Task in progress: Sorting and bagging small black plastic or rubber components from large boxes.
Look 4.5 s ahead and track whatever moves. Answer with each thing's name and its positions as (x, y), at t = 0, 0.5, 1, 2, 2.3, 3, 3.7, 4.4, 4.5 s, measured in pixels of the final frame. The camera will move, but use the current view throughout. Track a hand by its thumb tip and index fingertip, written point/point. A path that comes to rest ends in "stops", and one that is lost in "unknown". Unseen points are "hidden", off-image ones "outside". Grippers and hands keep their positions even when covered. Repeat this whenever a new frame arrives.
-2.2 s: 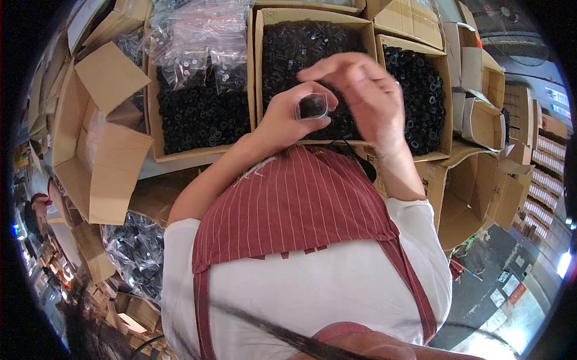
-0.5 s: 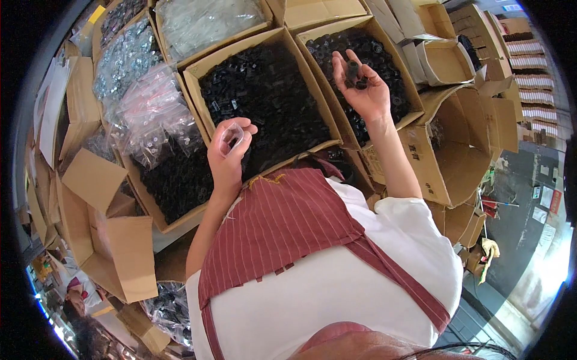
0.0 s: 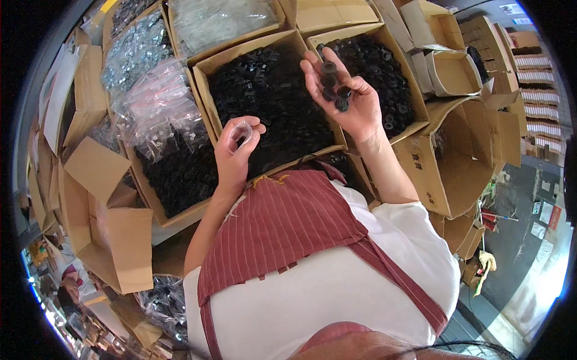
small clear zip bag: (239, 137) (240, 138) (241, 136) (247, 136) (251, 133) (267, 142) (264, 136) stops
handful of round black rubber feet: (334, 87) (303, 94) (352, 69) hidden hidden (283, 130) (293, 124) (288, 128) (289, 128)
left hand: (257, 133)/(257, 122) (257, 134)/(256, 121) (257, 133)/(256, 121) (263, 135)/(263, 123) (266, 133)/(265, 121) (283, 145)/(280, 128) (281, 142)/(277, 122) stops
right hand: (351, 77)/(326, 50) (309, 82)/(281, 61) (347, 47)/(340, 55) (342, 75)/(346, 71) (333, 73)/(342, 72) (271, 135)/(265, 128) (267, 111)/(247, 113) (266, 137)/(245, 124) (266, 135)/(246, 122)

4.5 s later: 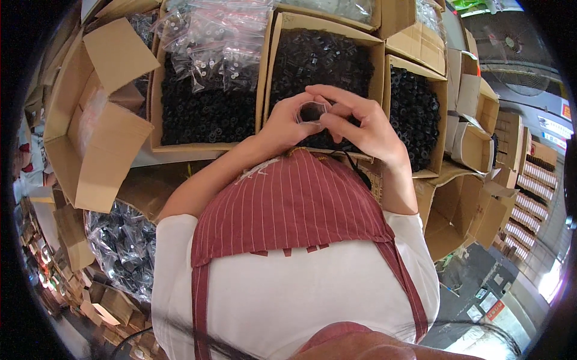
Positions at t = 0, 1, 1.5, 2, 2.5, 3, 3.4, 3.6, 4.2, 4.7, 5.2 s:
small clear zip bag: (312, 112) (308, 114) (313, 115) (312, 117) (323, 103) (308, 108) (308, 106) (311, 106) (332, 95) (342, 86) (327, 82)
handful of round black rubber feet: (352, 120) (329, 114) (358, 122) hidden hidden hidden hidden hidden hidden hidden hidden
left hand: (323, 124)/(326, 109) (326, 127)/(328, 109) (326, 132)/(330, 110) (327, 137)/(334, 110) (321, 111)/(327, 90) (304, 92)/(301, 89) (300, 87)/(298, 84) (296, 78)/(293, 78) (333, 107)/(321, 88) (340, 104)/(325, 80) (330, 95)/(317, 74)
right hand: (328, 113)/(314, 91) (324, 107)/(319, 99) (334, 120)/(325, 94) (344, 112)/(332, 91) (340, 107)/(342, 101) (321, 98)/(327, 85) (334, 104)/(338, 99) (341, 98)/(350, 95) (345, 102)/(333, 99) (345, 109)/(343, 95) (340, 127)/(349, 91)

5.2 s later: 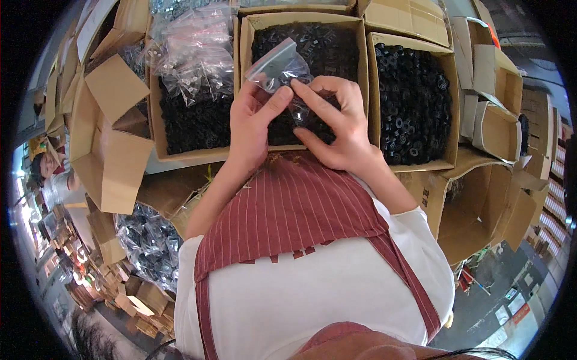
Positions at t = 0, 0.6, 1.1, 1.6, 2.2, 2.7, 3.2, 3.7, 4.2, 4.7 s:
small clear zip bag: (286, 79) (294, 107) (310, 124) (314, 142) (320, 159) (325, 160) (318, 169) (393, 191) hidden hidden
left hand: (290, 92)/(281, 72) (277, 105)/(287, 88) (288, 107)/(306, 100) (291, 137)/(311, 113) (304, 155)/(320, 135) (308, 162)/(323, 146) (312, 154)/(319, 153) (217, 73)/(226, 65) (227, 99)/(227, 84) (214, 70)/(204, 54)
right hand: (310, 123)/(304, 84) (313, 127)/(312, 106) (315, 138)/(322, 120) (320, 151)/(329, 140) (338, 170)/(335, 157) (330, 164)/(335, 146) (336, 161)/(332, 147) (412, 207)/(411, 188) (379, 145)/(380, 136) (283, 119)/(286, 95)

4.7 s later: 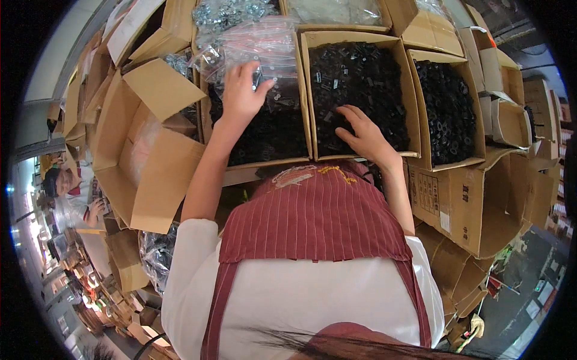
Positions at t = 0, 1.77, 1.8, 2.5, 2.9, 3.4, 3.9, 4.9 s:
small clear zip bag: hidden (326, 132) (326, 131) (342, 132) (373, 149) (336, 108) (329, 108) (339, 112)
handful of black plastic clips: hidden hidden hidden hidden hidden (383, 106) (382, 106) (389, 118)
left hand: (269, 82)/(261, 65) (337, 145)/(322, 129) (337, 146)/(322, 129) (346, 140)/(345, 126) (380, 167)/(383, 156) (353, 114)/(352, 107) (348, 112)/(351, 106) (357, 131)/(360, 109)
right hand: (340, 130)/(340, 108) (348, 153)/(335, 134) (349, 153)/(336, 134) (370, 116)/(366, 110) (367, 138)/(367, 121) (380, 90)/(373, 100) (408, 98)/(378, 93) (379, 124)/(373, 106)

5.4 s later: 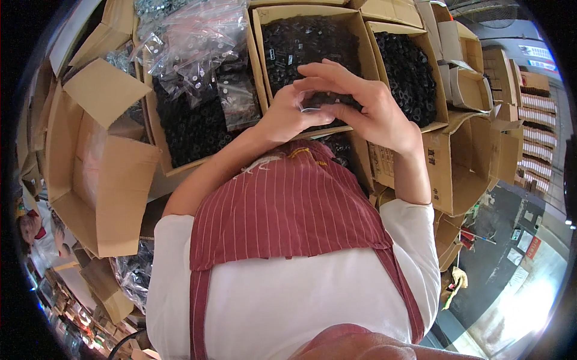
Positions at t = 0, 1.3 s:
small clear zip bag: (311, 103) (292, 90)
handful of black plastic clips: (335, 100) (350, 69)
left hand: (330, 116)/(334, 89) (314, 101)/(313, 88)
right hand: (332, 109)/(309, 70) (357, 65)/(341, 63)

